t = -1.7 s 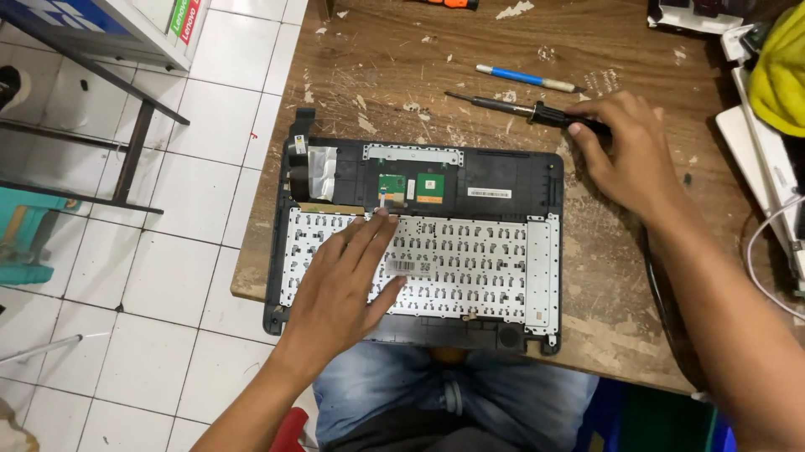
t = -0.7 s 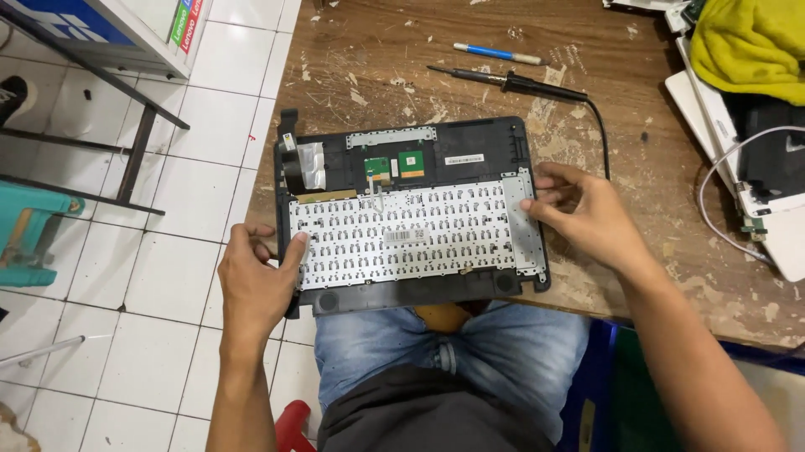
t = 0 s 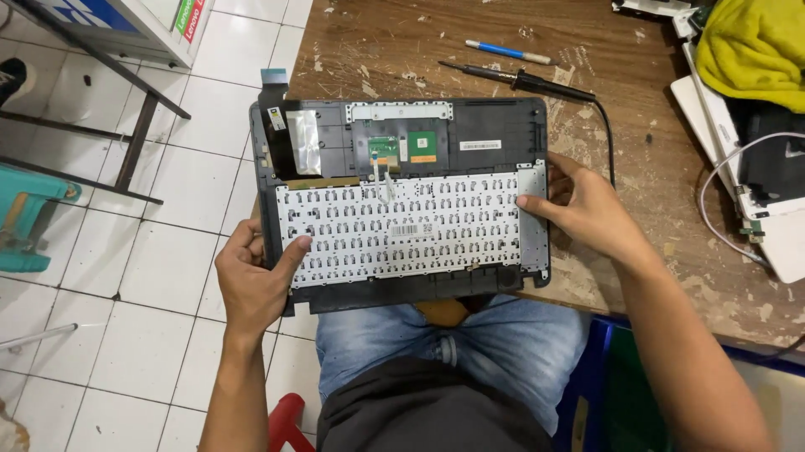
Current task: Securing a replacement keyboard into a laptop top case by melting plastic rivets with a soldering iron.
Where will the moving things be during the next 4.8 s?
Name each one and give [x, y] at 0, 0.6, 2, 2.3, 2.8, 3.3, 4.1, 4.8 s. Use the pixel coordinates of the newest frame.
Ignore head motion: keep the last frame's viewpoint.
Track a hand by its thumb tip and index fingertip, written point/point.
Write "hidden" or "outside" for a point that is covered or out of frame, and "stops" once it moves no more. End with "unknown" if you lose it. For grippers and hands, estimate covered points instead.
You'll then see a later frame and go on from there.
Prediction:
laptop top case with keyboard: [402, 205] [438, 137] [419, 215] [440, 208] [426, 190] [422, 194] [415, 183] [415, 184]
left hand: [315, 231]/[290, 229] [286, 175]/[258, 173] [262, 197]/[269, 195] [265, 193]/[267, 192] [311, 205]/[294, 162] [323, 179]/[304, 145] [210, 197]/[287, 160] [353, 233]/[317, 207]
right hand: [516, 212]/[544, 167] [579, 151]/[624, 125] [587, 250]/[601, 224] [639, 228]/[643, 196] [542, 189]/[567, 144] [513, 200]/[544, 182] [407, 211]/[418, 175] [371, 186]/[374, 181]

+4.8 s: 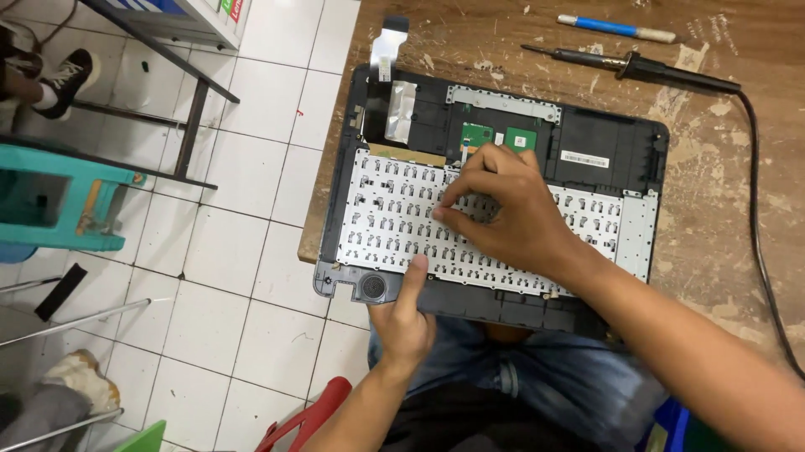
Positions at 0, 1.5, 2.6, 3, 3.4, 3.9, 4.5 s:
laptop top case with keyboard: [491, 203] [502, 199] [502, 199] [500, 211] [503, 218] [490, 213] [490, 213]
left hand: [416, 262]/[375, 228] [421, 253]/[377, 221] [425, 252]/[374, 222] [410, 282]/[385, 243] [400, 292]/[394, 317] [435, 317]/[419, 253] [403, 288]/[421, 242]
right hand: [441, 212]/[445, 208] [435, 215]/[449, 207] [435, 231]/[449, 221] [444, 219]/[445, 211] [431, 233]/[446, 218] [429, 228]/[465, 231] [576, 120]/[600, 122]

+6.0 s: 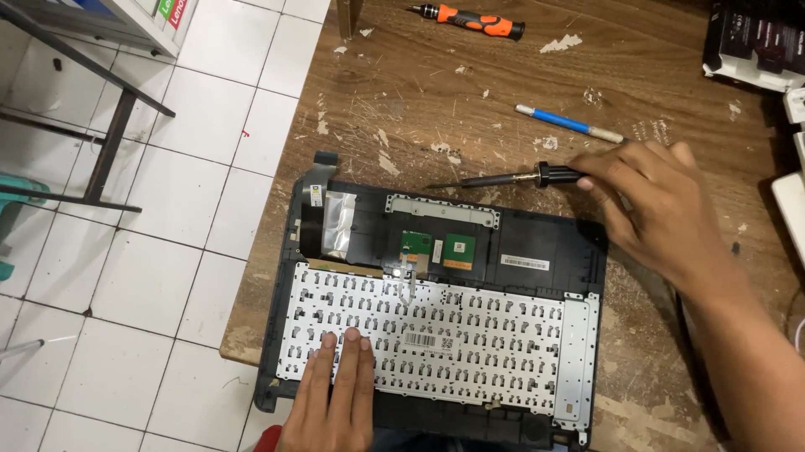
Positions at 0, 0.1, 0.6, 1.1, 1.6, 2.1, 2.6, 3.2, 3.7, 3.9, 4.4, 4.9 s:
black soldering iron: [543, 175] [541, 174] [540, 172] [553, 258] [487, 306] [480, 300] [481, 307] [491, 307] [481, 304] [481, 306] [481, 313] [484, 318]
left hand: [363, 366]/[367, 340] [364, 367]/[368, 341] [363, 368]/[367, 340] [349, 378]/[366, 338] stops
right hand: [585, 190]/[578, 167] [584, 192]/[577, 166] [583, 191]/[578, 164] [592, 265]/[588, 248] [519, 313]/[517, 300] [515, 307]/[510, 295] [513, 312]/[510, 303] [527, 310]/[523, 304] [513, 306]/[510, 300] [516, 308]/[511, 303] [515, 314]/[517, 312] [515, 320]/[516, 315]

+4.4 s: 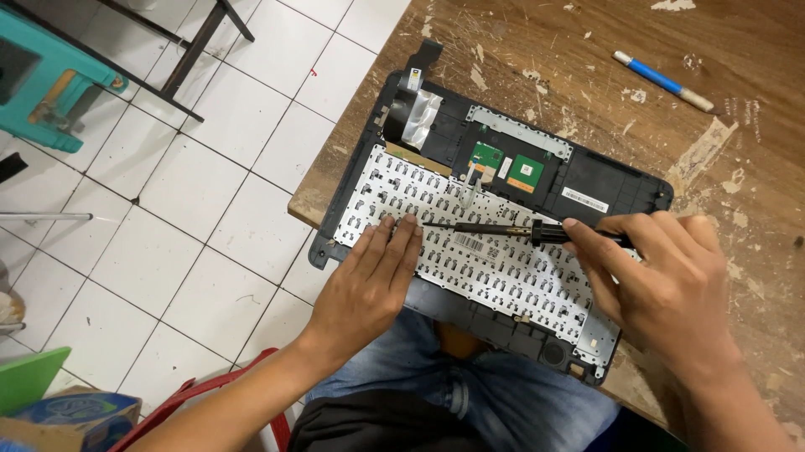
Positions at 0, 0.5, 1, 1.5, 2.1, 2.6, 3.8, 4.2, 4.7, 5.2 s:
black soldering iron: [536, 232] [539, 235] [538, 231] [538, 233] [536, 241] [533, 246] [539, 255] [569, 251] [611, 244] [648, 246]
left hand: [395, 262]/[420, 231] [396, 261]/[420, 231] [395, 261]/[420, 230] [396, 261]/[420, 231] [394, 259]/[420, 228] [391, 253]/[418, 230] [383, 270]/[421, 225] [394, 276]/[426, 227] [406, 304]/[427, 230] [415, 301]/[446, 248]
right hand: [571, 235]/[577, 230] [571, 239]/[576, 231] [572, 234]/[576, 225] [572, 238]/[573, 228] [569, 252]/[570, 242] [583, 261]/[567, 258] [575, 275]/[574, 283] [610, 270]/[609, 277] [657, 256]/[665, 260] [685, 260]/[706, 250]

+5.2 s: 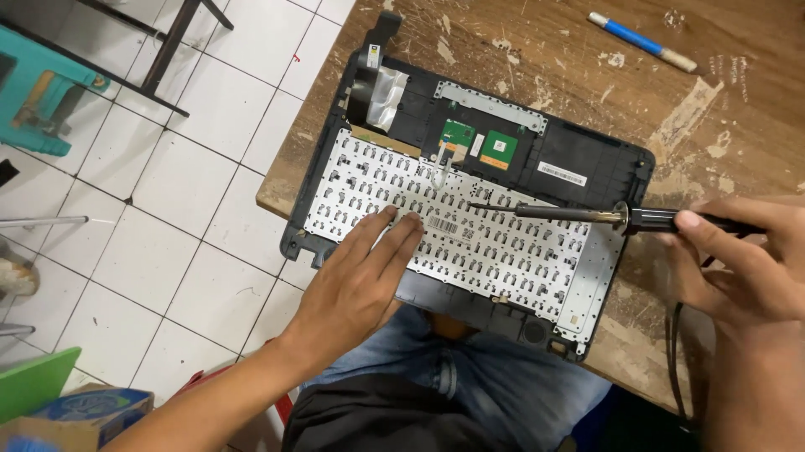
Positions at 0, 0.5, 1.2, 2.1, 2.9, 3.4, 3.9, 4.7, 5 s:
black soldering iron: [626, 218] [693, 159] [632, 107] [623, 104] [621, 98] [650, 124] [561, 218] [539, 221] [538, 223]
left hand: [394, 287]/[419, 232] [395, 289]/[421, 230] [395, 270]/[419, 235] [412, 270]/[416, 244] [405, 263]/[410, 241] [377, 288]/[421, 235] [405, 246]/[421, 228] stops
right hand: [664, 230]/[685, 219] [725, 181]/[753, 177] [657, 129]/[673, 123] [650, 126]/[663, 118] [641, 121]/[660, 112] [678, 146]/[700, 141] [601, 219]/[601, 216] [578, 224]/[577, 214] [576, 222]/[578, 216]

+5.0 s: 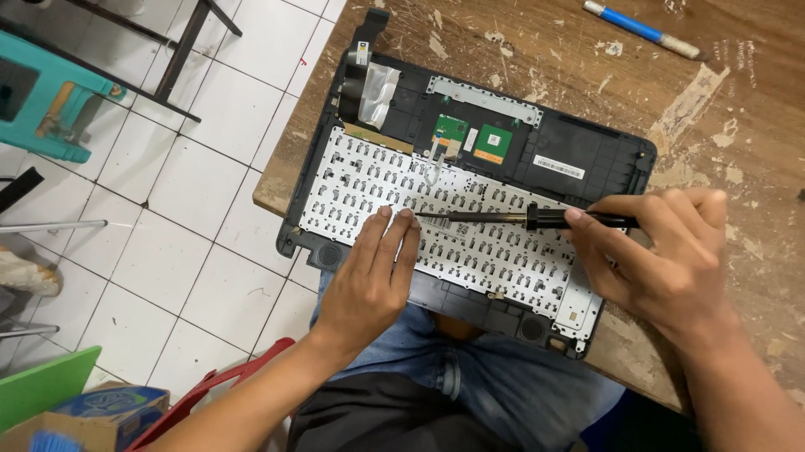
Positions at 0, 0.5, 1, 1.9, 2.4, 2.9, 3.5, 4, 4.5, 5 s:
black soldering iron: [532, 218] [530, 224] [531, 227] [630, 188] [673, 123] [631, 106] [624, 109] [625, 109] [651, 130] [670, 162]
left hand: [403, 247]/[415, 224] [400, 252]/[415, 224] [400, 253]/[415, 225] [413, 249]/[413, 249] [410, 251]/[417, 236] [368, 287]/[374, 210] [284, 186]/[312, 168] [280, 190]/[309, 170] [378, 253]/[377, 233] [411, 169]/[409, 125]
right hand: [571, 217]/[572, 211] [570, 231]/[569, 226] [570, 230]/[568, 230] [673, 194]/[679, 192] [709, 141]/[725, 143] [663, 124]/[679, 121] [654, 124]/[673, 121] [653, 124]/[672, 122] [686, 134]/[701, 139] [705, 164]/[731, 169]

